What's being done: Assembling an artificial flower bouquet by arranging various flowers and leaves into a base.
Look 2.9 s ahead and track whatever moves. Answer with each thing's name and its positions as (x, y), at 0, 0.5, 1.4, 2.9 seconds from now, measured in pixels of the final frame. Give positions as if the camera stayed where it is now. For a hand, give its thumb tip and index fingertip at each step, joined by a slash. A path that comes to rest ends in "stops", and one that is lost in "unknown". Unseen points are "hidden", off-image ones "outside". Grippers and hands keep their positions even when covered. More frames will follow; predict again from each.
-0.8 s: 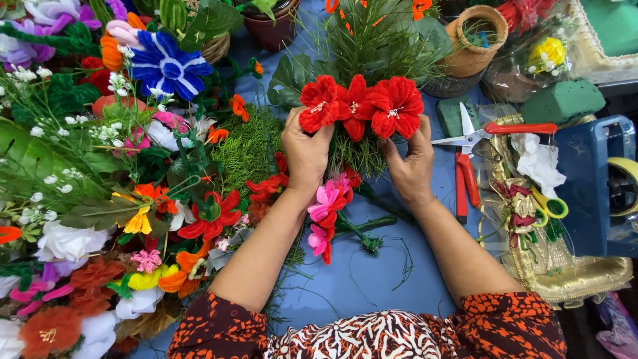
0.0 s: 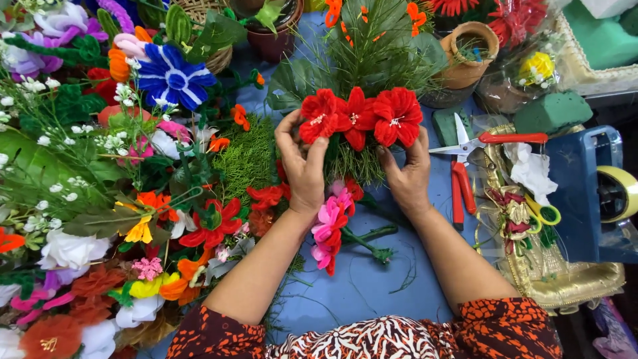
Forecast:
left hand: (327, 133)/(299, 113) (301, 130)/(289, 118) (330, 138)/(328, 111) (319, 142)/(318, 108)
right hand: (380, 147)/(391, 129) (381, 147)/(393, 127) (339, 135)/(340, 96) (337, 113)/(338, 113)

